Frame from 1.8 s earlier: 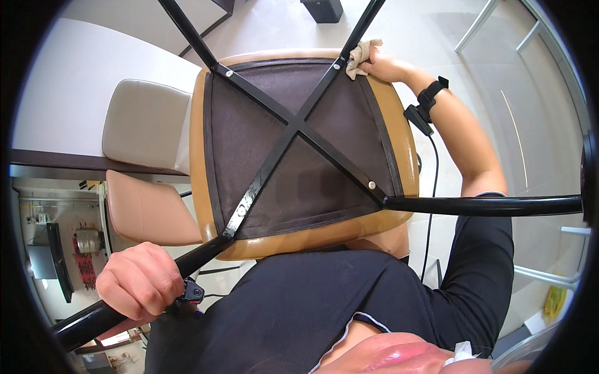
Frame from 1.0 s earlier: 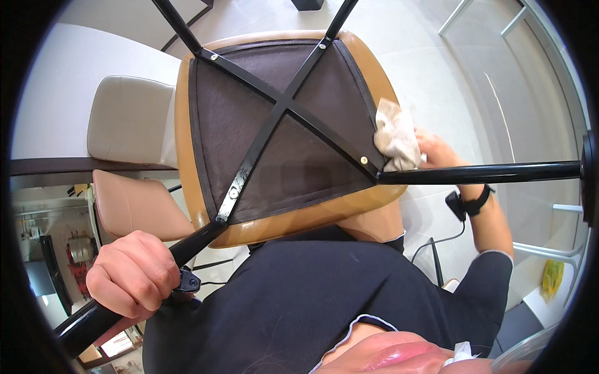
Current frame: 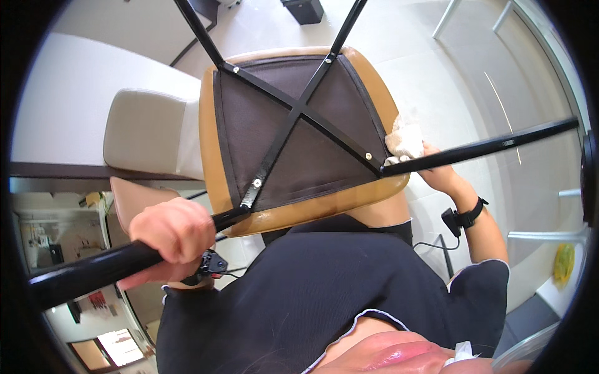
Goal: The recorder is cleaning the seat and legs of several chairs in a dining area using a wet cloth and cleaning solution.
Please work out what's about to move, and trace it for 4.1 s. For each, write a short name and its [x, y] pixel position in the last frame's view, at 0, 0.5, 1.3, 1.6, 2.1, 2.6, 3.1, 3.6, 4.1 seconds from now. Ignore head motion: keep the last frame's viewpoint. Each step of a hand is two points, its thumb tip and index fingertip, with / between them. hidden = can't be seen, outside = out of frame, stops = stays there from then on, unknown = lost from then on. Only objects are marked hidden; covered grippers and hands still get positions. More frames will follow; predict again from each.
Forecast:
tan chair with black legs: [301, 137] [211, 226] [179, 237] [207, 239] [224, 224] [231, 212] [229, 229] [232, 240] [248, 241]
beige cleaning cloth: [405, 138] [350, 102] [367, 127] [339, 69] [306, 83] [315, 63] [227, 60] [288, 97] [274, 163]
left hand: [119, 293]/[173, 255] [139, 267]/[201, 231] [154, 243]/[212, 215] [175, 273]/[223, 232] [175, 280]/[217, 248] [171, 277]/[214, 242] [180, 290]/[221, 256] [177, 282]/[213, 243] [186, 289]/[217, 250]
right hand: [413, 158]/[403, 149] [365, 120]/[367, 103] [382, 139]/[371, 133] [358, 84]/[349, 73] [303, 108]/[308, 96] [319, 78]/[316, 79] [245, 74]/[236, 66] [299, 105]/[294, 101] [288, 185]/[277, 181]

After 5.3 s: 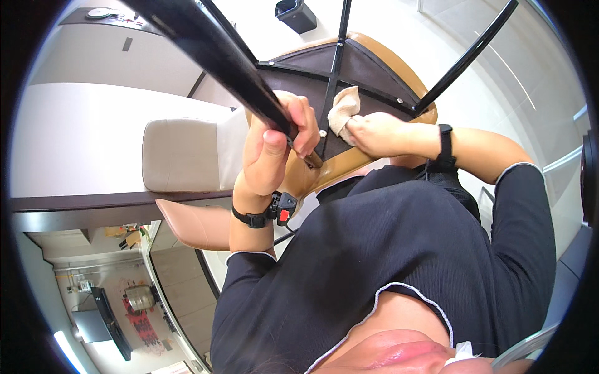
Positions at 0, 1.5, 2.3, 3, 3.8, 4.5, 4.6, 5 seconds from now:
tan chair with black legs: [337, 108] [256, 145] [252, 141] [252, 127] [254, 128] [268, 127] [269, 126] [280, 133]
beige cleaning cloth: [343, 111] [306, 102] [235, 28] outside outside outside outside outside
left hand: [279, 140]/[302, 119] [331, 145]/[349, 107] [338, 155]/[354, 128] [338, 163]/[358, 132] [340, 160]/[356, 137] [329, 150]/[341, 135] [328, 151]/[341, 135] [323, 144]/[337, 130]
right hand: [363, 136]/[364, 130] [328, 106]/[315, 108] [252, 41]/[240, 43] outside outside unknown

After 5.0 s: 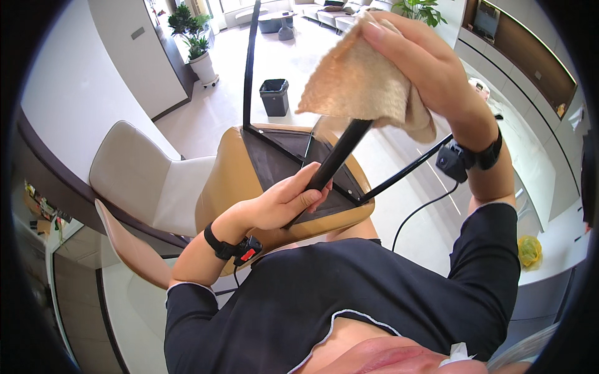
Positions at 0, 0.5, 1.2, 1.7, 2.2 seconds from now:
tan chair with black legs: [292, 178] [310, 174] [320, 164] [315, 168] [294, 169]
beige cleaning cloth: [365, 79] [489, 90] [459, 157] [452, 147] [444, 155]
left hand: [322, 191]/[330, 186] [312, 194]/[324, 185] [318, 203]/[322, 196] [318, 204]/[323, 196] [317, 206]/[330, 194]
right hand: [367, 30]/[347, 36] [515, 79]/[504, 67] [449, 125]/[450, 136] [451, 119]/[450, 128] [447, 135]/[443, 140]

